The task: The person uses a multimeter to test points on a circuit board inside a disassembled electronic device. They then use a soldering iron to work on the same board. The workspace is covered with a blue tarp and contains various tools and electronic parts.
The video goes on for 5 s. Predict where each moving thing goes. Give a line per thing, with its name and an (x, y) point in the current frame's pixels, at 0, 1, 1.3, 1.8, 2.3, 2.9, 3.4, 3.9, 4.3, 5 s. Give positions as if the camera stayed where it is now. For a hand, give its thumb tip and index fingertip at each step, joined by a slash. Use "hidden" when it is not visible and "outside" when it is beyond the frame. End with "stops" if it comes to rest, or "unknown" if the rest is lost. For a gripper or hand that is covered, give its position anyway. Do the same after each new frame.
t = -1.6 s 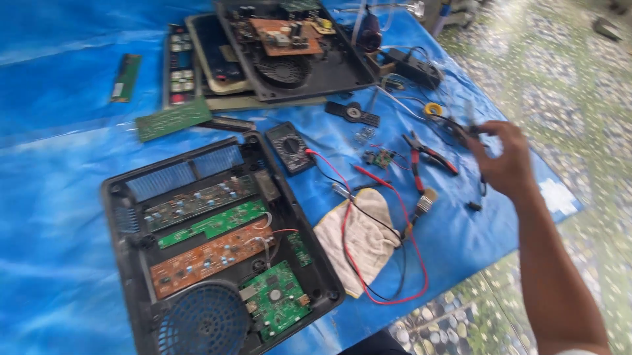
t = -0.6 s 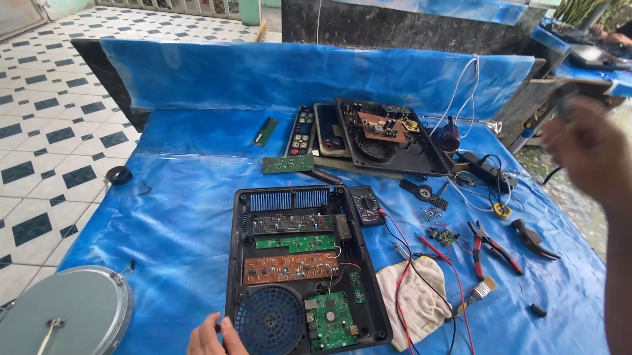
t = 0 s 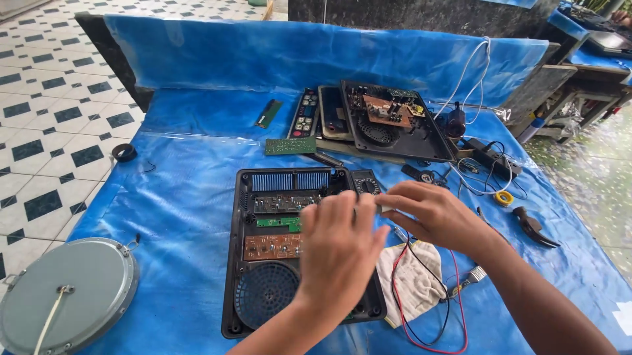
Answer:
white and gray soldering iron: (381, 204) (380, 234) (370, 227) (383, 218) (316, 170) (306, 170) (303, 174) (304, 175) (309, 172) (311, 172)
left hand: (387, 224)/(367, 199) (376, 216)/(361, 235) (365, 214)/(350, 225) (352, 204)/(355, 224) (214, 169)/(194, 166) (236, 170)/(243, 171) (237, 171)/(247, 179) (238, 170)/(247, 181) (237, 167)/(249, 165) (236, 162)/(251, 161)
right hand: (386, 217)/(374, 200) (482, 202)/(485, 221) (473, 199)/(486, 203) (377, 212)/(367, 224) (302, 170)/(305, 173) (295, 172)/(299, 171) (295, 176)/(295, 175) (296, 177)/(297, 176) (298, 176)/(302, 174) (301, 177)/(303, 176)

